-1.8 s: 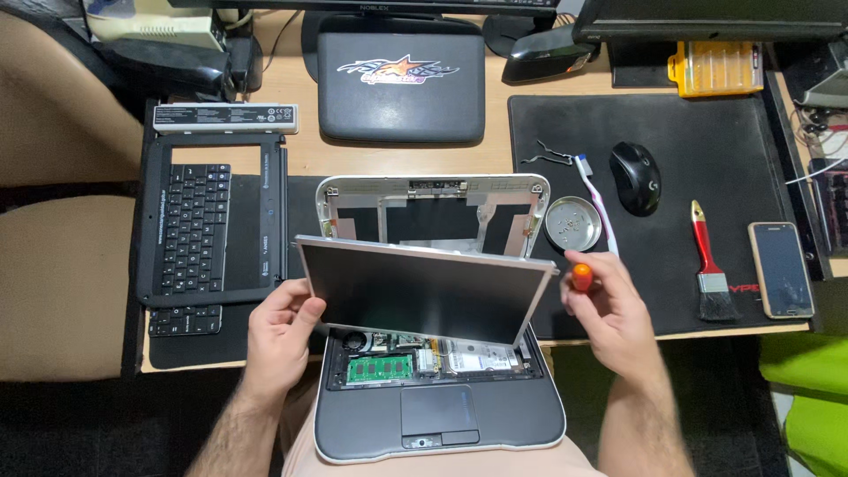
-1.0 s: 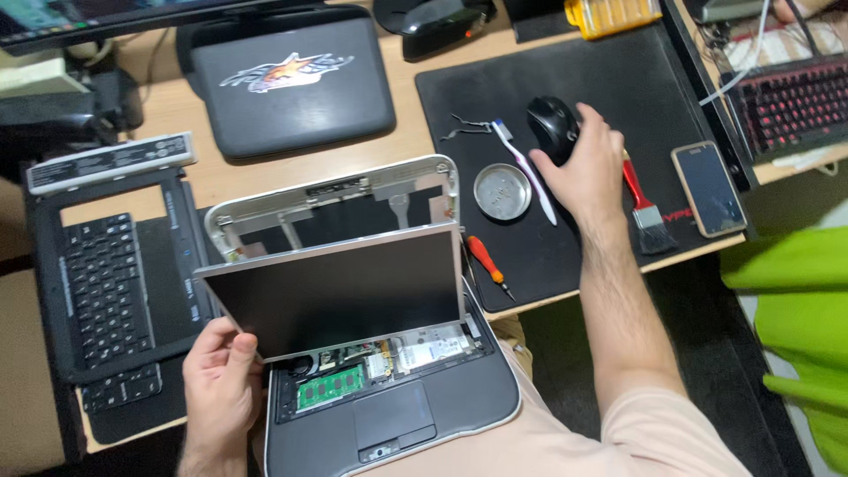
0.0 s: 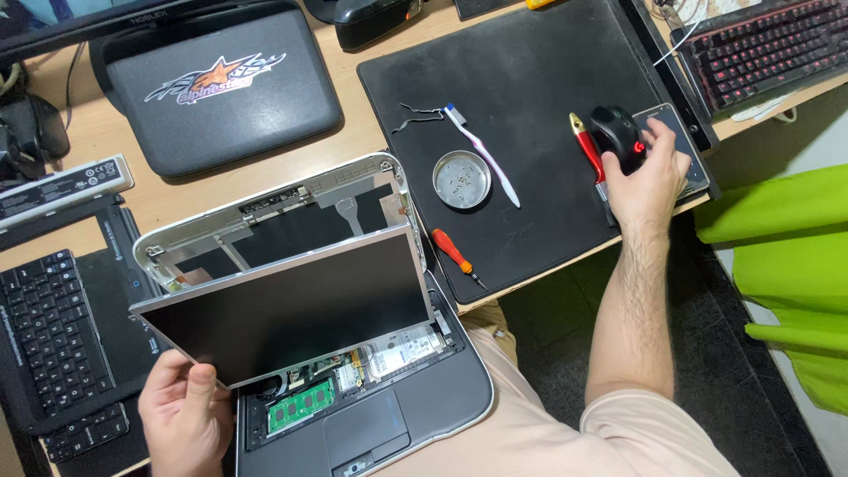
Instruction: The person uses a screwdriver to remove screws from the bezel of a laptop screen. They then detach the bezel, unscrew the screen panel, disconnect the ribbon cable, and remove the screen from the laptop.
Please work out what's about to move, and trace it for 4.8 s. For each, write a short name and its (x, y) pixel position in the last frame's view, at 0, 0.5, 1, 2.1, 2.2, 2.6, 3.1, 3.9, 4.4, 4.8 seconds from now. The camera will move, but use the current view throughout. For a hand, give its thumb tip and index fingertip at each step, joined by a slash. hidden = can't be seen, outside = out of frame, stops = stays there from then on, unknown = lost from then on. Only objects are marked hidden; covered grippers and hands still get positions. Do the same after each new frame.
silver-edged LCD screen panel: (298, 306) (301, 306) (327, 304) (518, 79) (517, 84) (507, 85) stops
red-handled paintbrush: (594, 160) (594, 160) (594, 160) (594, 160) (594, 160) (594, 160) (594, 160) (592, 178) (513, 188) (497, 189)
open, partly disassembled laptop: (334, 352) (334, 352) (334, 352) (336, 329) (336, 330) (333, 328) (338, 327) stops
left hand: (205, 366)/(204, 364) (208, 364)/(209, 362) (222, 362)/(226, 349) (198, 326)/(196, 306) (202, 323)/(200, 305) (211, 320)/(205, 307) (214, 318)/(207, 305) (218, 320)/(209, 307) stops
right hand: (610, 158)/(649, 122) (615, 163)/(660, 127) (473, 280)/(459, 234) (537, 140)/(548, 125) (536, 155)/(590, 128) (525, 160)/(533, 138) (578, 170)/(583, 149) (602, 197)/(619, 179) (536, 205)/(546, 180) (512, 204)/(520, 183)

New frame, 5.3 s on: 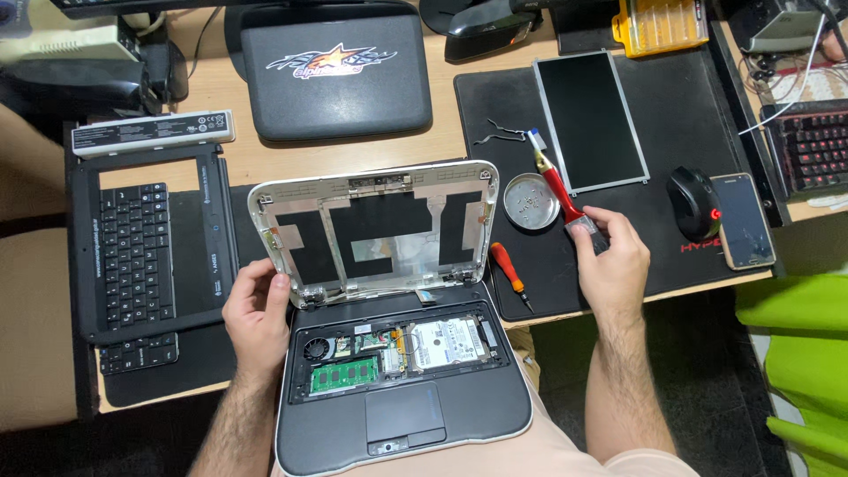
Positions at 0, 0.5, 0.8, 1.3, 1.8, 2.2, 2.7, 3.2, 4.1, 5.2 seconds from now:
black computer mouse: (694, 203) (694, 203) (694, 203) (694, 203) (694, 203) (694, 203) (694, 203) (720, 203) (740, 209) (740, 209)
red-handled paintbrush: (571, 212) (579, 202) (557, 210) (530, 197) stops
gold-edged smartphone: (742, 221) (742, 221) (742, 221) (742, 221) (738, 217) (771, 230) (631, 244) (629, 242) (669, 235) (690, 244)
right hand: (576, 228)/(586, 211) (585, 217)/(588, 199) (571, 225)/(570, 207) (585, 196)/(581, 197) (718, 242)/(764, 224) (755, 249)/(789, 250) (615, 267)/(654, 258) (707, 221)/(766, 202) (656, 244)/(668, 226) (553, 133)/(591, 103)

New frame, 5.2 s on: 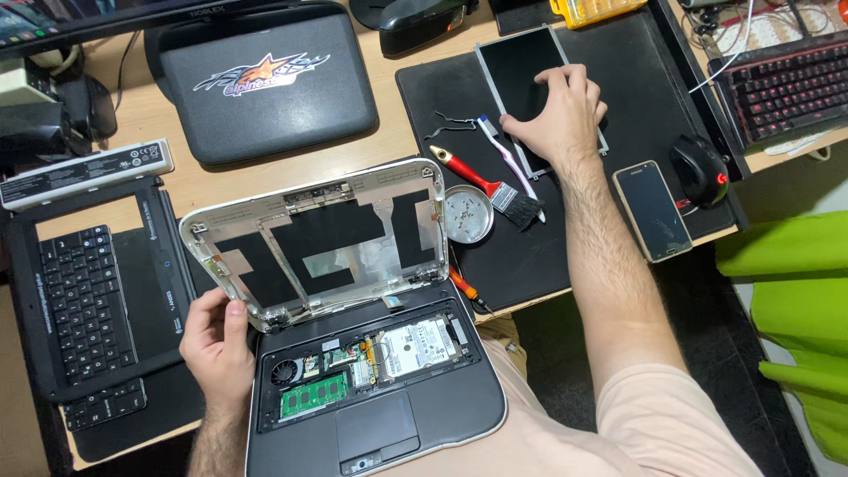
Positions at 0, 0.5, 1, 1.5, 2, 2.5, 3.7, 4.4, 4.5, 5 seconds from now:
silver-edged LCD screen panel: (541, 101) (544, 98) (570, 103) (578, 101) (589, 98) stops
orange-handled screwdriver: (465, 286) (465, 286) (465, 286) (465, 286) (465, 286) (465, 286) (455, 286) (435, 286) (434, 287) (425, 273)
open, partly disassembled laptop: (350, 323) (351, 324) (351, 323) (349, 324) (351, 325) (355, 330) (342, 296) (331, 299) stops
left hand: (236, 302)/(232, 291) (236, 303)/(232, 293) (236, 303)/(234, 293) (234, 303)/(232, 293) (234, 303)/(233, 294) (230, 306)/(238, 294) (217, 286)/(234, 268) (237, 337)/(207, 299) (243, 337)/(207, 296) (277, 318)/(205, 268)
right hand: (504, 119)/(537, 82) (509, 113)/(541, 78) (533, 120)/(565, 90) (543, 120)/(572, 93) (554, 114)/(579, 88) (497, 182)/(493, 174) (440, 294)/(438, 283) (422, 285)/(423, 277) (420, 286)/(424, 277) (410, 280)/(426, 275)

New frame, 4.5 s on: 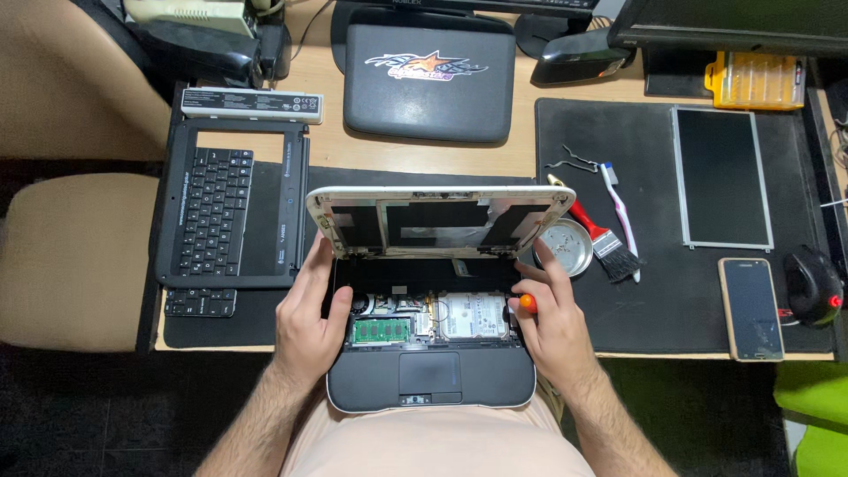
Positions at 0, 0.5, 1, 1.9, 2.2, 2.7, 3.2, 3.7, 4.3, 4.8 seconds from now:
orange-handled screwdriver: (526, 303) (522, 287) (513, 268) (564, 292) (556, 279) (559, 282) (558, 279) (499, 255) (433, 247) (431, 250)
open, partly disassembled laptop: (429, 281) (430, 276) (429, 275) (424, 267) (424, 247) (428, 247) stops
left hand: (347, 285)/(331, 239) (378, 280)/(332, 215) (397, 283)/(339, 207) (328, 272)/(325, 230) (337, 257)/(329, 213) (354, 260)/(334, 214) (343, 259)/(337, 220) (343, 267)/(341, 224) (347, 264)/(350, 232) (352, 265)/(358, 242)
right hand: (510, 298)/(514, 291) (503, 290)/(516, 290) (496, 268)/(513, 270) (543, 276)/(538, 292) (539, 267)/(536, 283) (540, 270)/(541, 284) (539, 267)/(539, 281) (474, 252)/(477, 255) (418, 247)/(416, 225) (416, 253)/(422, 231)

